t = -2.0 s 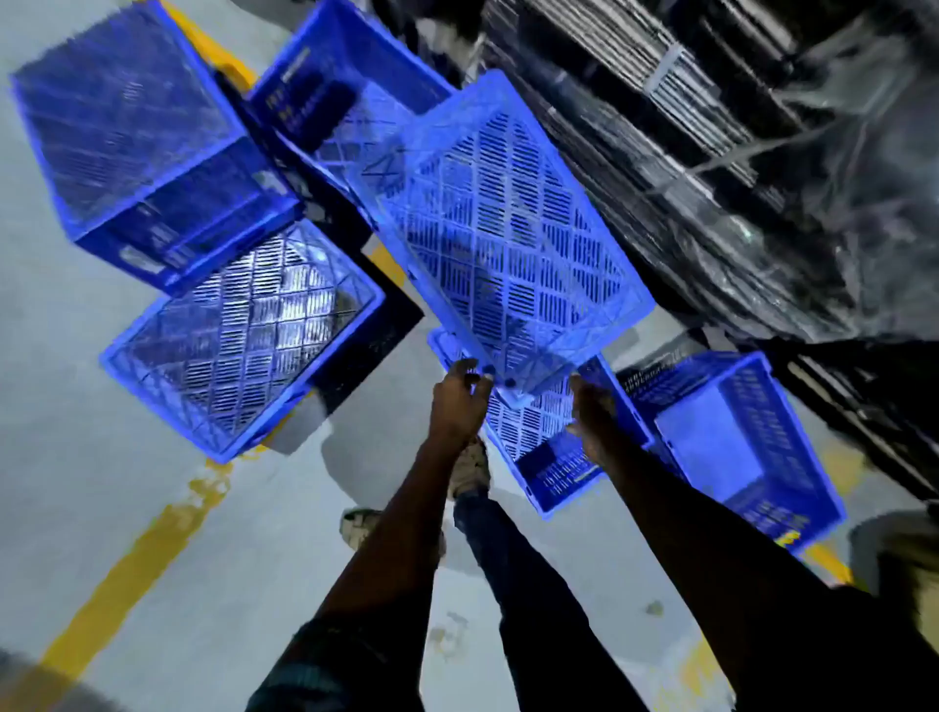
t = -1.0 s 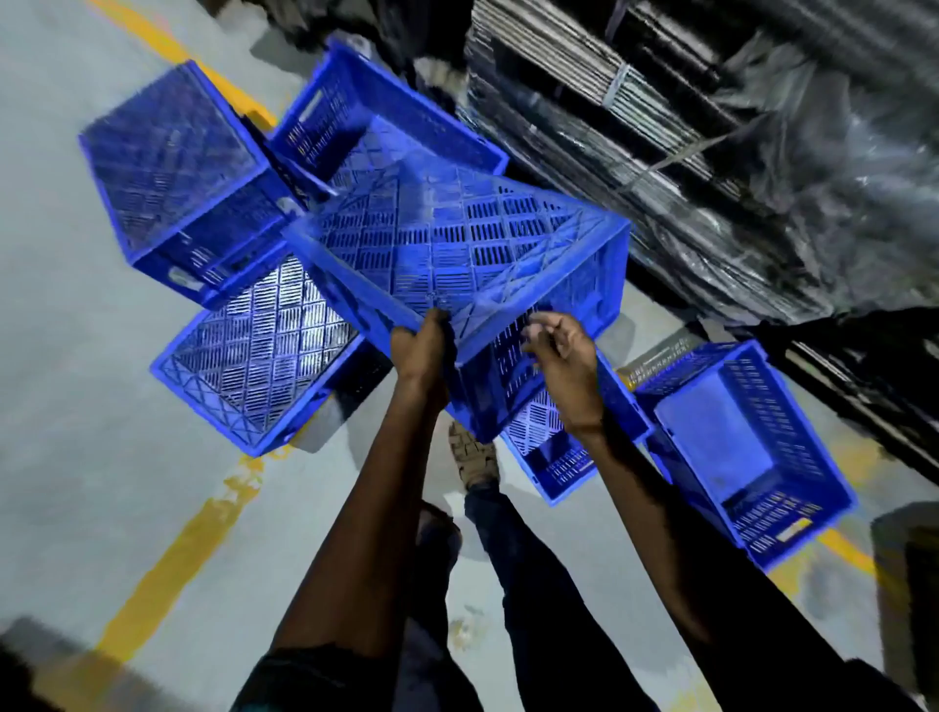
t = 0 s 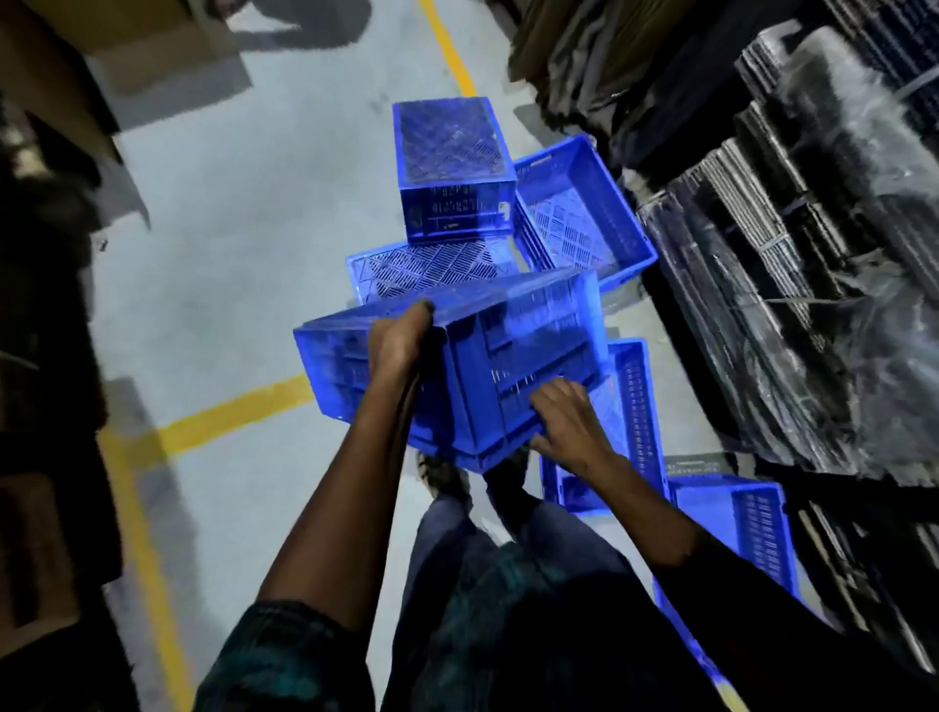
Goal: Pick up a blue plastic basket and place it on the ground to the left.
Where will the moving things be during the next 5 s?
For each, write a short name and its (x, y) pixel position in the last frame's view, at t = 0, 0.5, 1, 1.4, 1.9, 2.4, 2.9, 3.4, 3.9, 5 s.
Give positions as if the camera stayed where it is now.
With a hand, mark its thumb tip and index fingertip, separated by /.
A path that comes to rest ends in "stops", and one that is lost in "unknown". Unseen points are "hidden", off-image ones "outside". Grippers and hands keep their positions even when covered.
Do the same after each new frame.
blue plastic basket: (458, 360) (423, 396) (401, 387) (377, 355) (362, 404) (309, 503) (256, 572) (237, 574) (253, 540) (246, 549)
left hand: (430, 302)/(427, 328) (314, 304)/(332, 333) (220, 411)/(234, 427) (281, 426)/(217, 474) (227, 548)/(238, 578) outside outside outside (182, 710)/outside (151, 621)/(153, 643)
right hand: (534, 432)/(542, 410) (447, 379)/(465, 376) (438, 346)/(473, 360) (495, 314)/(523, 341) (489, 332)/(519, 340) (273, 407)/(299, 394) (127, 500)/(153, 484) (81, 525)/(84, 518) (134, 516)/(144, 511) (145, 545)/(138, 530)

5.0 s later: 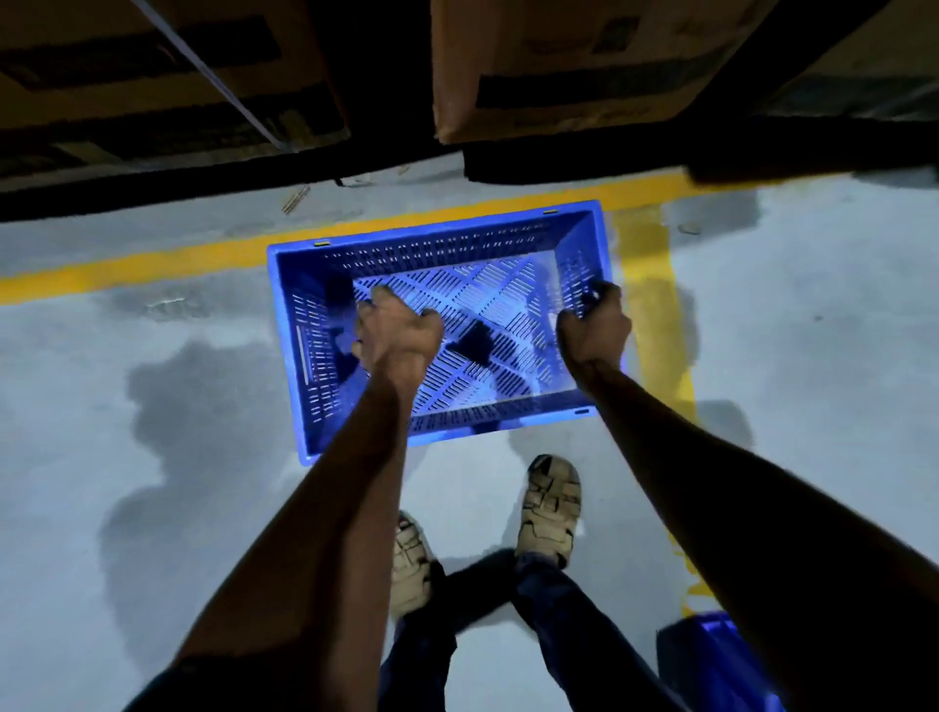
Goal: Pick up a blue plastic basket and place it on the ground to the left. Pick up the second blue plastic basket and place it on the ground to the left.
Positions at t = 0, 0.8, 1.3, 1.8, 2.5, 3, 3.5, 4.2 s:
blue plastic basket: (448, 330) (480, 282) stops

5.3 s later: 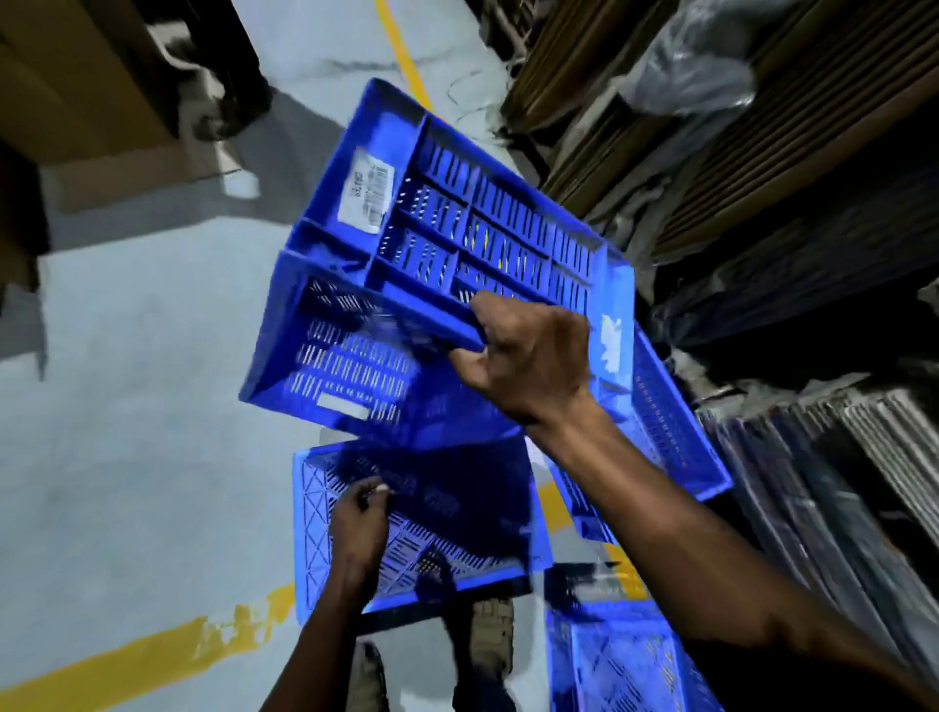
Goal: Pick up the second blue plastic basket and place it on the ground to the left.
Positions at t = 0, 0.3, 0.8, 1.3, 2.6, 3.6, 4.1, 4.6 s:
blue plastic basket: (448, 279) (390, 379) (170, 655) outside hidden outside outside outside
left hand: (382, 490)/(382, 491) (320, 566)/(279, 555) outside outside unknown
right hand: (457, 341)/(488, 335) (419, 549)/(516, 534) unknown

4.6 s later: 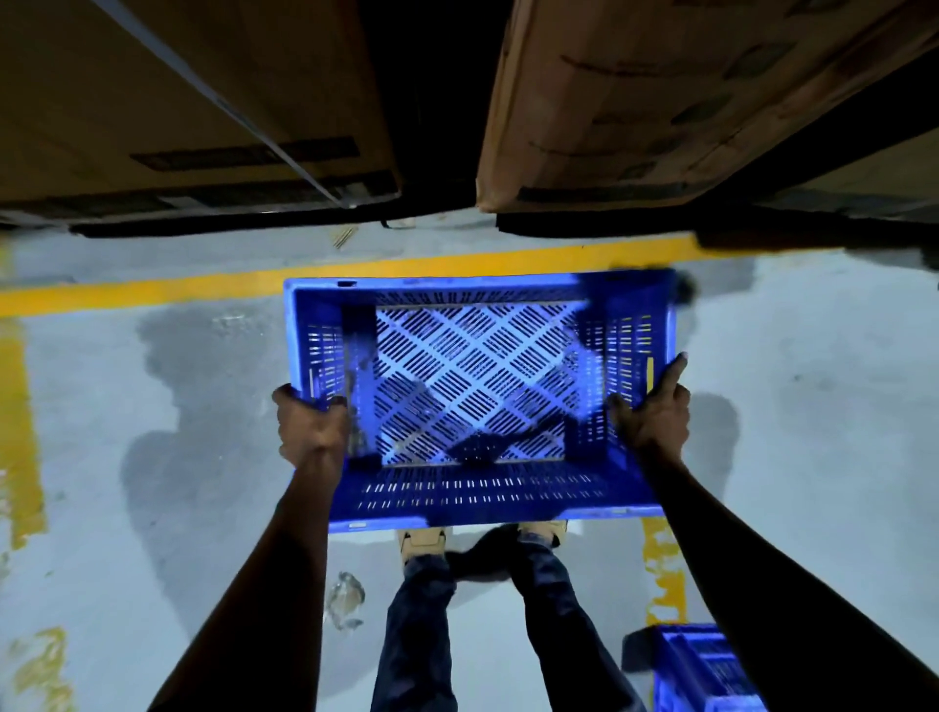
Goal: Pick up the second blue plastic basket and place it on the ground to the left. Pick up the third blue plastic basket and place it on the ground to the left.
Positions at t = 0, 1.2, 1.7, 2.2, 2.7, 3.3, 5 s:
blue plastic basket: (484, 393) (538, 325) stops
left hand: (338, 400)/(300, 396) (461, 705)/(465, 652) unknown
right hand: (610, 398)/(683, 360) (641, 657)/(733, 623) outside unknown

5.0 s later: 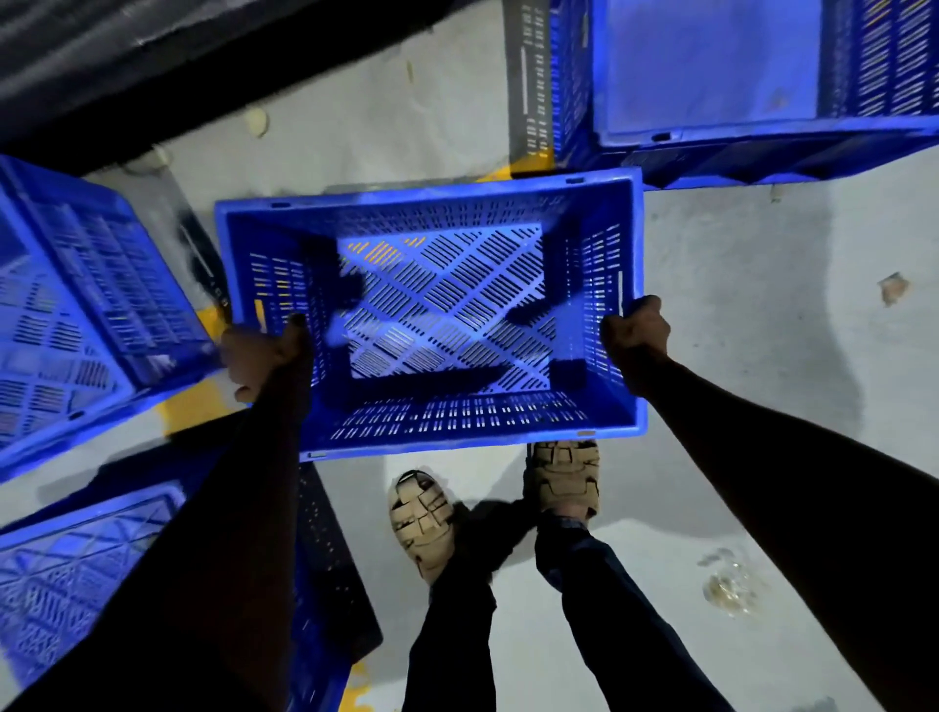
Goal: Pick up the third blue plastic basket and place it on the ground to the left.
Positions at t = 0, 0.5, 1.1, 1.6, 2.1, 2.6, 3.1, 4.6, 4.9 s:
blue plastic basket: (437, 313) (433, 403) outside outside hidden outside outside outside outside
right hand: (613, 322)/(631, 316) (619, 373)/(654, 367) unknown

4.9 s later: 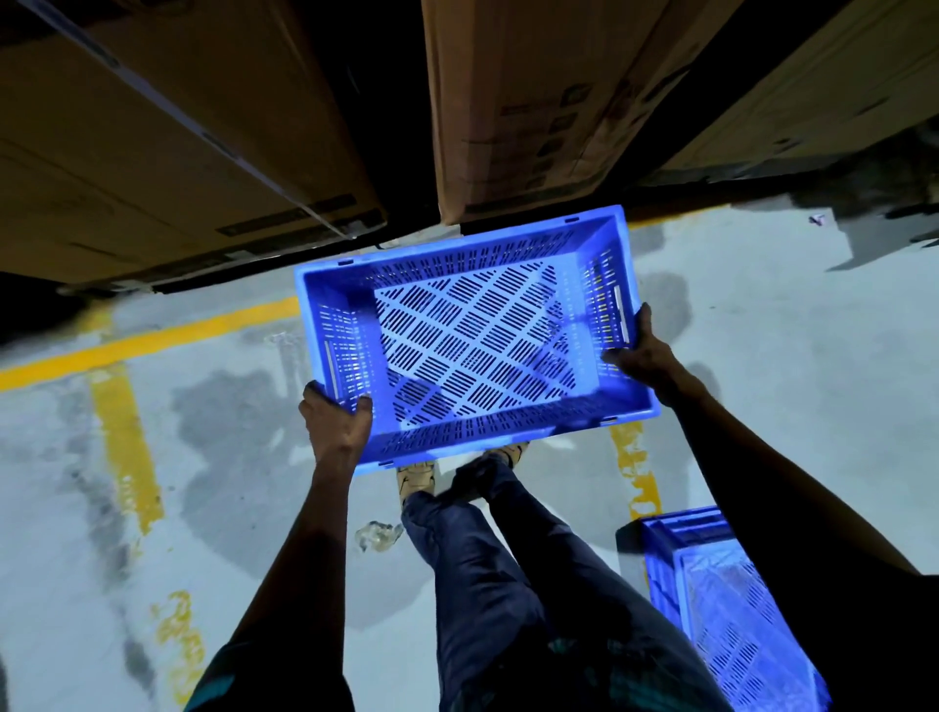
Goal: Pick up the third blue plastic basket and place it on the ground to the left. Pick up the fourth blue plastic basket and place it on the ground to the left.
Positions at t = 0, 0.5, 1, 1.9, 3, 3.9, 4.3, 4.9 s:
left hand: (366, 400)/(325, 392) (379, 441)/(330, 407) (397, 513)/(371, 500) outside outside outside outside outside
right hand: (596, 355)/(645, 307) (588, 431)/(638, 380) (585, 574)/(599, 541) outside outside outside outside outside

